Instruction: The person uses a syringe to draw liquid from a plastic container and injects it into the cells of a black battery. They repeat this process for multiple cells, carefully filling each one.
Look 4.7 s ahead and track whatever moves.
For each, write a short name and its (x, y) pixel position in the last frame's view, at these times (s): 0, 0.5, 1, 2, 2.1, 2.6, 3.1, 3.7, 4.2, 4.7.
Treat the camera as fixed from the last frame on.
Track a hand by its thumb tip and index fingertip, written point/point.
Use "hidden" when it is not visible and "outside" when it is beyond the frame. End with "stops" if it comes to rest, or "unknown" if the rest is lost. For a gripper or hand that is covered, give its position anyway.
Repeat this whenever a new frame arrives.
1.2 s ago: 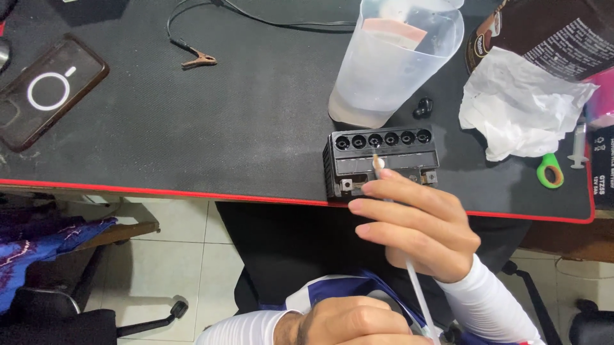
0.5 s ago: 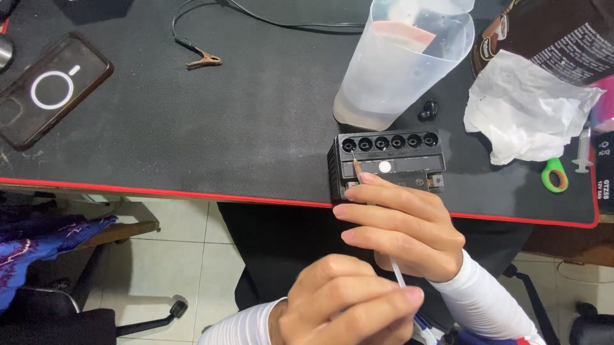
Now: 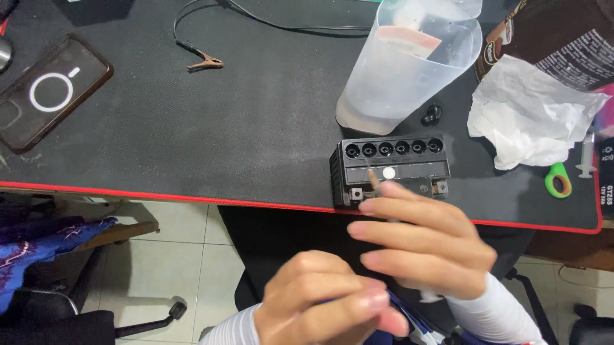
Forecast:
clear plastic syringe with needle: (398, 235) (513, 173) (497, 208) (504, 199) (516, 198) (601, 139) (585, 96) (571, 93) (535, 77) (523, 83)
left hand: (406, 311)/(377, 296) (362, 206)/(333, 144) (369, 206)/(331, 138) (376, 219)/(329, 138) (377, 220)/(332, 138) (366, 209)/(341, 145) (376, 211)/(357, 149) (376, 217)/(355, 137) unknown
right hand: (397, 283)/(366, 255) (609, 194)/(575, 212) (579, 176)/(556, 216) (567, 181)/(541, 203) (575, 194)/(555, 199) outside outside outside/(574, 116) (540, 85)/(512, 64) (514, 125)/(512, 100)

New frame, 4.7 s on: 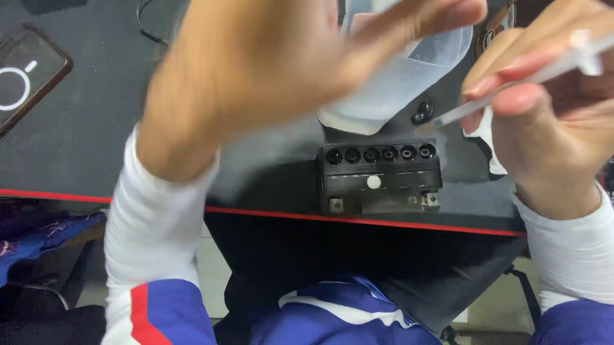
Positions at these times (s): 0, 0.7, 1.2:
clear plastic syringe with needle: (523, 84) (441, 223) (436, 220)
left hand: (417, 36)/(351, 80) (434, 274)/(431, 288) (421, 296)/(419, 307)
right hand: (509, 134)/(509, 103) (500, 251)/(467, 247) (438, 234)/(461, 236)

